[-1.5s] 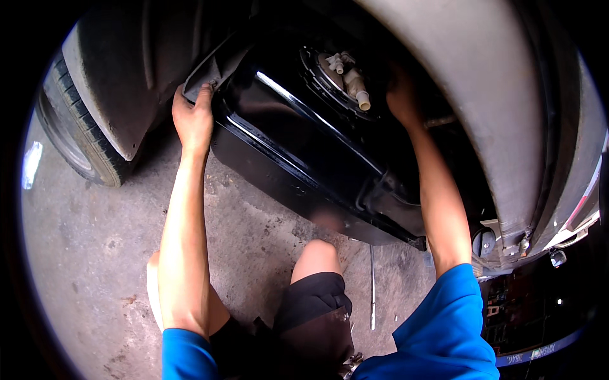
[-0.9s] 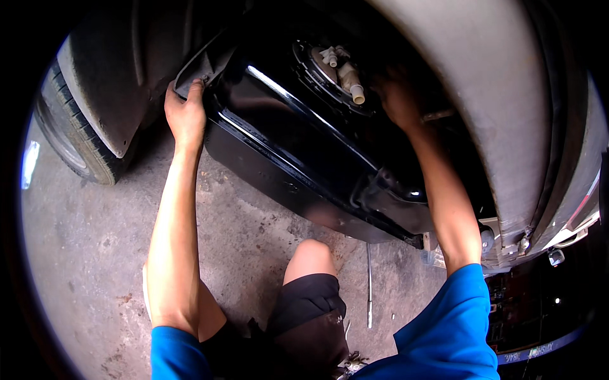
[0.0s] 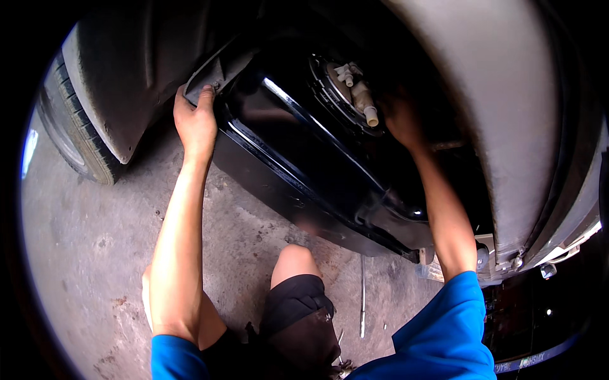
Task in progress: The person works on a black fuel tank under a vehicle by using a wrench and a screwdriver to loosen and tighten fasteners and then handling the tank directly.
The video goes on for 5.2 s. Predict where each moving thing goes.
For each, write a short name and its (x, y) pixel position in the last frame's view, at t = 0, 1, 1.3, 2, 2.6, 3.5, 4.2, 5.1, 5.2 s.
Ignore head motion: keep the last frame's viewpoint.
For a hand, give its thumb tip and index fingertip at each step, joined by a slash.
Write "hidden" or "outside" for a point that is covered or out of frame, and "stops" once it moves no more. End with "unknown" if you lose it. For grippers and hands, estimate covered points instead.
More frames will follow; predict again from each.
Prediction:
black fuel tank: (319, 152) (313, 156) (322, 152) (317, 157) (306, 163) (302, 188) (307, 176) (314, 163) (309, 161)
right hand: (384, 104)/(379, 95) (379, 107)/(379, 94) (380, 108)/(378, 96) (380, 106)/(377, 87) (420, 207)/(420, 195) (380, 269)/(382, 263) (358, 233)/(353, 218) (363, 235)/(351, 223) (361, 234)/(347, 221)

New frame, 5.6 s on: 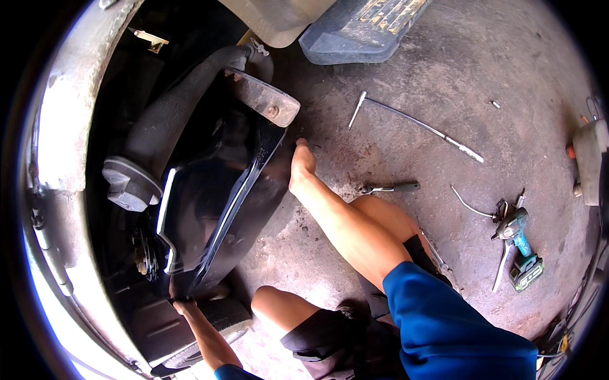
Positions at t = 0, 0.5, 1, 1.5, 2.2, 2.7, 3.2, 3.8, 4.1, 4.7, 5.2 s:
black fuel tank: (221, 195) (226, 191) (209, 198) (204, 193) (215, 189) (209, 184) (204, 191) (217, 203) (211, 198) (217, 216) (224, 183)
left hand: (173, 287)/(172, 279) (182, 296)/(189, 291) (243, 245)/(236, 237) (280, 124)/(274, 109) (284, 122)/(276, 108) (287, 126)/(280, 108) (265, 115)/(260, 105) (265, 117)/(257, 117) (273, 109)/(263, 112) (272, 185)/(258, 170) (224, 235)/(227, 223)
right hand: (300, 137)/(291, 149) (308, 138)/(297, 151) (295, 140)/(284, 155) (290, 140)/(278, 157) (286, 119)/(277, 126) (289, 121)/(279, 118) (282, 127)/(273, 116) (275, 127)/(268, 127) (284, 125)/(281, 120) (301, 116)/(296, 119) (325, 137)/(325, 157)

